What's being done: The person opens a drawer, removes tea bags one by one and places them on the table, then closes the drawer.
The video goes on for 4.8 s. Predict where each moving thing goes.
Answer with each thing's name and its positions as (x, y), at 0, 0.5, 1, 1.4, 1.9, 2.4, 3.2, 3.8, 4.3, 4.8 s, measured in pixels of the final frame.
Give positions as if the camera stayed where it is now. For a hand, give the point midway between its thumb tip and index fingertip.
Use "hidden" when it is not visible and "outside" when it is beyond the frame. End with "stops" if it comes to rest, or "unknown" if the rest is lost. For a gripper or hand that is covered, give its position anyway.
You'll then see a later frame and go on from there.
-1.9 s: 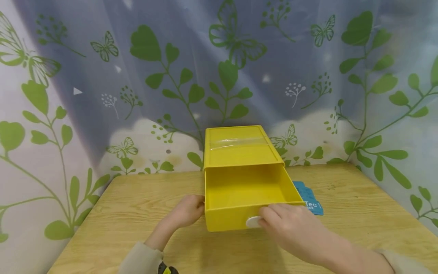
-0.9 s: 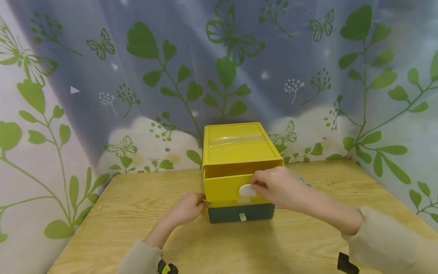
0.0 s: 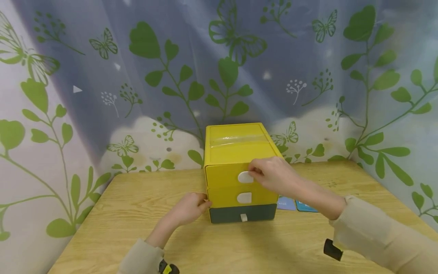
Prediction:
yellow middle drawer with white handle: (242, 197) (242, 197) (240, 197) (240, 197) (241, 198) (243, 202) (245, 209) (247, 217) (249, 223) (251, 228)
right hand: (248, 171) (247, 175) (248, 194) (247, 194) (248, 198) (249, 203) (252, 217) (253, 234) (256, 247) (258, 268)

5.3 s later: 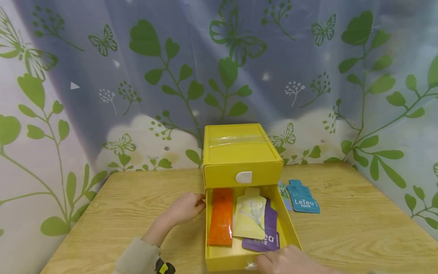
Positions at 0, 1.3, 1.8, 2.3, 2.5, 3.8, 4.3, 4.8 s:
pale yellow tea bag: (250, 215) (250, 215) (250, 215) (250, 215) (249, 222) (245, 218) (244, 218) (273, 208)
right hand: (256, 270) (252, 272) (244, 224) (241, 209) (244, 208) (253, 206) (251, 198) (274, 188)

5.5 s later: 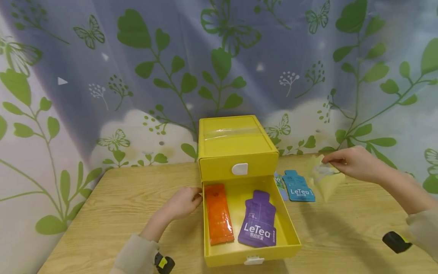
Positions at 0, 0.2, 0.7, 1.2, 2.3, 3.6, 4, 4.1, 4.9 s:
pale yellow tea bag: (326, 178) (323, 173) (319, 172) (326, 183) (322, 184) (322, 186) (316, 183) stops
right hand: (321, 163) (323, 165) (320, 162) (327, 173) (318, 177) (316, 178) (297, 178) (291, 178) (263, 189)

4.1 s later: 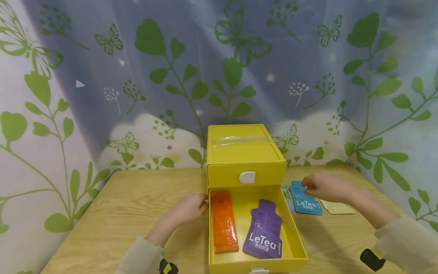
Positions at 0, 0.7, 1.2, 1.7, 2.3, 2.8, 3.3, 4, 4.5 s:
purple LeTea tea bag: (264, 231) (264, 231) (264, 231) (264, 230) (264, 233) (264, 233) (264, 230) (276, 213) (318, 186)
right hand: (298, 188) (270, 197) (253, 204) (254, 210) (261, 211) (259, 209) (262, 199) (277, 181) (318, 155)

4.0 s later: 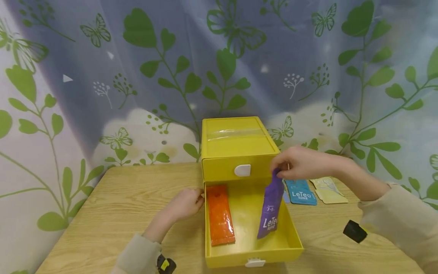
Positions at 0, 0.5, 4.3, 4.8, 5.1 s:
purple LeTea tea bag: (271, 205) (313, 178) hidden hidden hidden
right hand: (272, 175) (313, 148) unknown

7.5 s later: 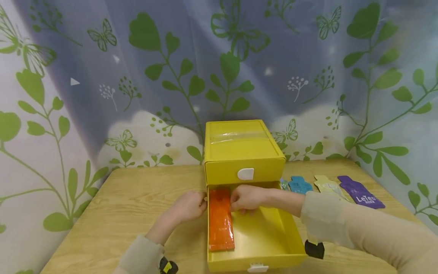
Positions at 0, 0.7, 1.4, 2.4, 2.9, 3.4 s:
orange tea packet: (221, 219) (219, 218) (232, 222) (314, 210) (305, 224) (302, 231)
right hand: (231, 206) (224, 203) (232, 204) (307, 194) (302, 210) (295, 220)

